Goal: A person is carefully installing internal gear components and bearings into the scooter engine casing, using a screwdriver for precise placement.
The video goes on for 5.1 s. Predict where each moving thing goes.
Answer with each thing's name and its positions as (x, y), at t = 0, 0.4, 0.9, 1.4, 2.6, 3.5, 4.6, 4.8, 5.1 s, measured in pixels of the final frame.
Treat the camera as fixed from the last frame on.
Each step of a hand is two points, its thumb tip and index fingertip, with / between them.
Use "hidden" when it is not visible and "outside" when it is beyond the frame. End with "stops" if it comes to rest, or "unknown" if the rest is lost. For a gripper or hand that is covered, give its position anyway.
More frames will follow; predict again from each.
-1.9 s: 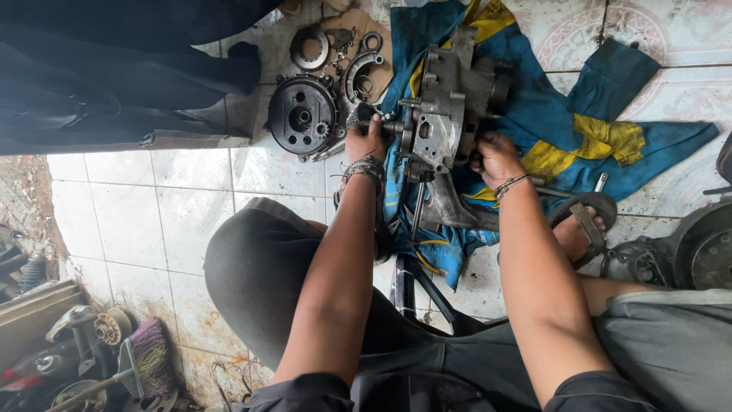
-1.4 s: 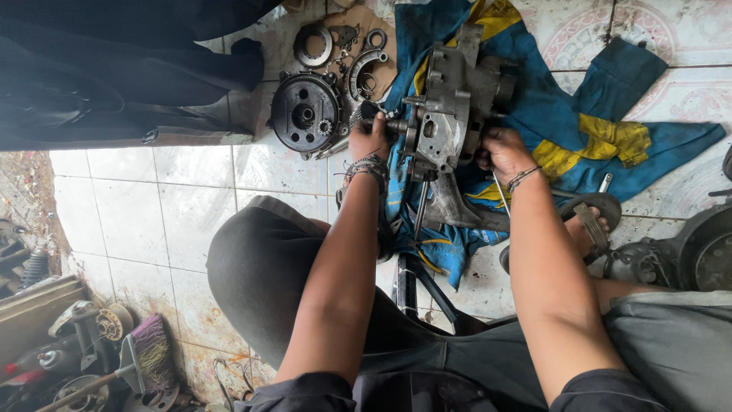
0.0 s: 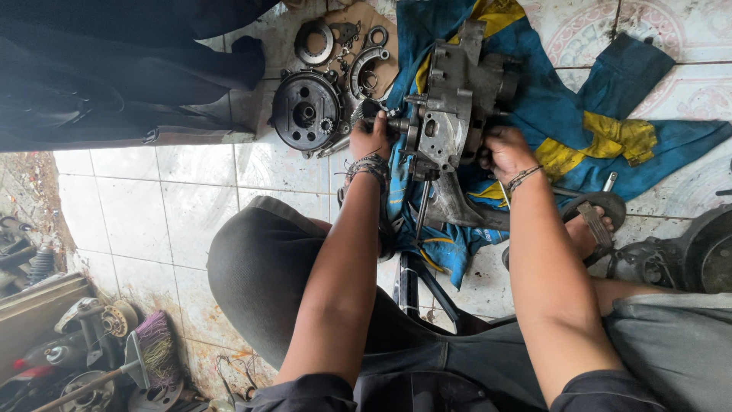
left hand: (385, 113)/(381, 128) (385, 112)/(382, 125) (389, 112)/(385, 118) (385, 112)/(384, 106) (404, 112)/(397, 125) (406, 116)/(396, 131) (418, 108)/(402, 104) (416, 109)/(405, 107) (418, 108)/(410, 109)
right hand: (471, 140)/(473, 141) (470, 138)/(480, 142) (473, 140)/(484, 143) (484, 130)/(480, 141) (468, 136)/(467, 137) (478, 135)/(475, 136) (488, 119)/(485, 140) (486, 118)/(486, 141) (493, 114)/(486, 141)

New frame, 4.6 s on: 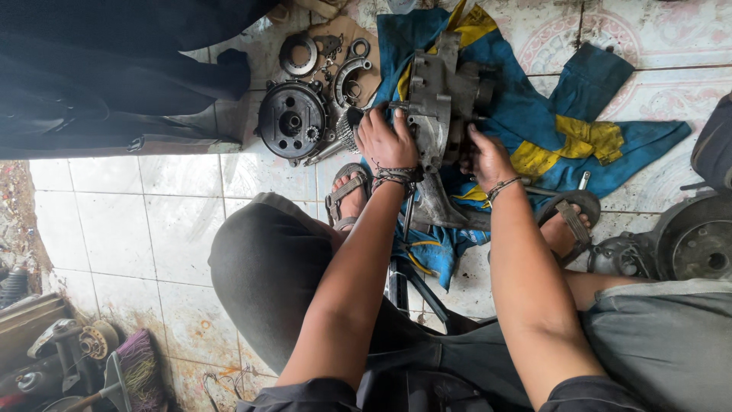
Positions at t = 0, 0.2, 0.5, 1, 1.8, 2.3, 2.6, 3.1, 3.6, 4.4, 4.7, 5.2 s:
right hand: (466, 125)/(464, 145) (464, 124)/(466, 146) (471, 119)/(466, 146) (465, 125)/(463, 142) (455, 144)/(454, 143) (455, 142)/(453, 146) (454, 143)/(452, 146) (456, 148)/(454, 147) (457, 145)/(453, 147) (454, 146)/(453, 147) (455, 146)/(451, 141) (458, 150)/(456, 149)

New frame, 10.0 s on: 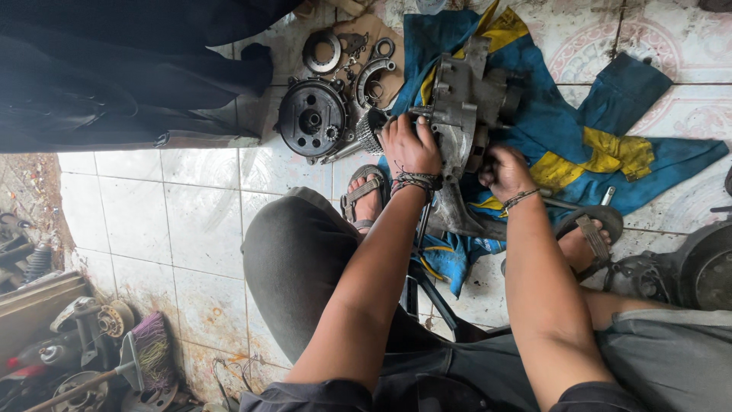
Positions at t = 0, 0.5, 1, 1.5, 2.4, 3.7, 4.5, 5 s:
right hand: (481, 151)/(487, 158) (476, 154)/(476, 155) (479, 151)/(482, 155) (478, 153)/(475, 154) stops

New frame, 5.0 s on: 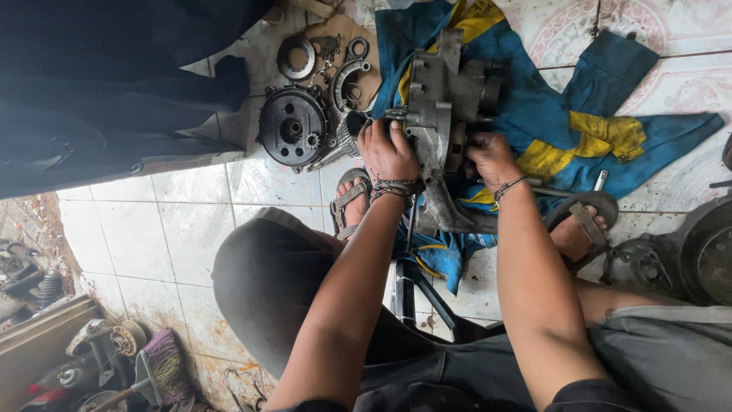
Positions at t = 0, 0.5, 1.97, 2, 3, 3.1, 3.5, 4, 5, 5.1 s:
thin-shafted screwdriver: hidden hidden (501, 212) (501, 213) (508, 214) (511, 222) (501, 238) (488, 275) (490, 281) (490, 282)
steel socket: (534, 182) (534, 182) hidden hidden (532, 174) (526, 171) (538, 139) (547, 171) (525, 189) (528, 189)
small metal nut: hidden hidden (489, 147) (491, 147) (490, 182) (495, 184) (511, 147) (508, 173) (487, 179) (486, 180)
left hand: (395, 131)/(391, 131) (392, 131)/(389, 130) (442, 139)/(421, 113) (459, 143)/(441, 112) (497, 188)/(498, 180) (505, 188)/(505, 180) (520, 155)/(520, 141) (506, 194)/(509, 165) (497, 199)/(499, 175) (496, 199)/(498, 175)
right hand: (460, 152)/(457, 151) (455, 152)/(456, 152) (493, 146)/(500, 154) (494, 146)/(501, 153) (517, 174)/(528, 174) (524, 163)/(527, 166) (544, 146)/(543, 125) (550, 196)/(550, 159) (536, 201)/(521, 174) (539, 200)/(529, 175)

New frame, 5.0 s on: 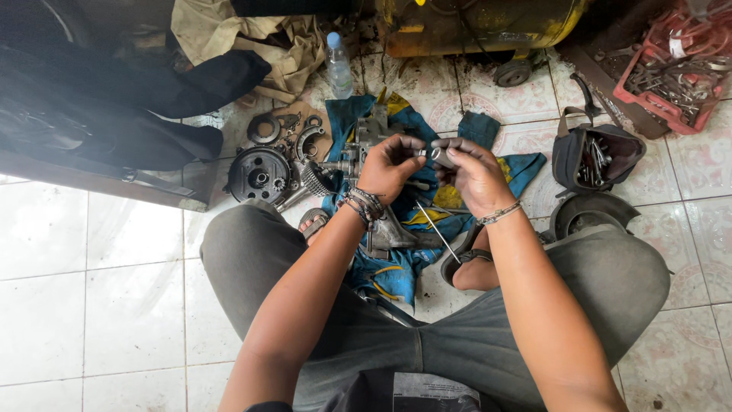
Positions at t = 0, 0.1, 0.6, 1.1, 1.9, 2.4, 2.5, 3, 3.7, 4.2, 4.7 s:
small metal nut: (420, 152) (419, 153) (421, 154) (428, 156) (431, 158) (423, 147) (425, 150) (430, 155) (436, 162) (434, 156) (442, 157)
left hand: (428, 164)/(426, 150) (428, 163)/(426, 149) (429, 164)/(424, 152) (431, 168)/(426, 155) (433, 170)/(430, 159) (423, 155)/(421, 143) (424, 158)/(424, 144) (432, 163)/(428, 153) (439, 176)/(436, 165) (437, 168)/(435, 159) (444, 168)/(438, 156)
right hand: (450, 158)/(439, 147) (452, 158)/(443, 147) (454, 153)/(453, 151) (449, 155)/(452, 148) (445, 155)/(447, 153) (432, 168)/(439, 134) (431, 170)/(437, 138) (444, 163)/(438, 153) (453, 155)/(442, 159) (452, 168)/(440, 149) (457, 169)/(445, 149)

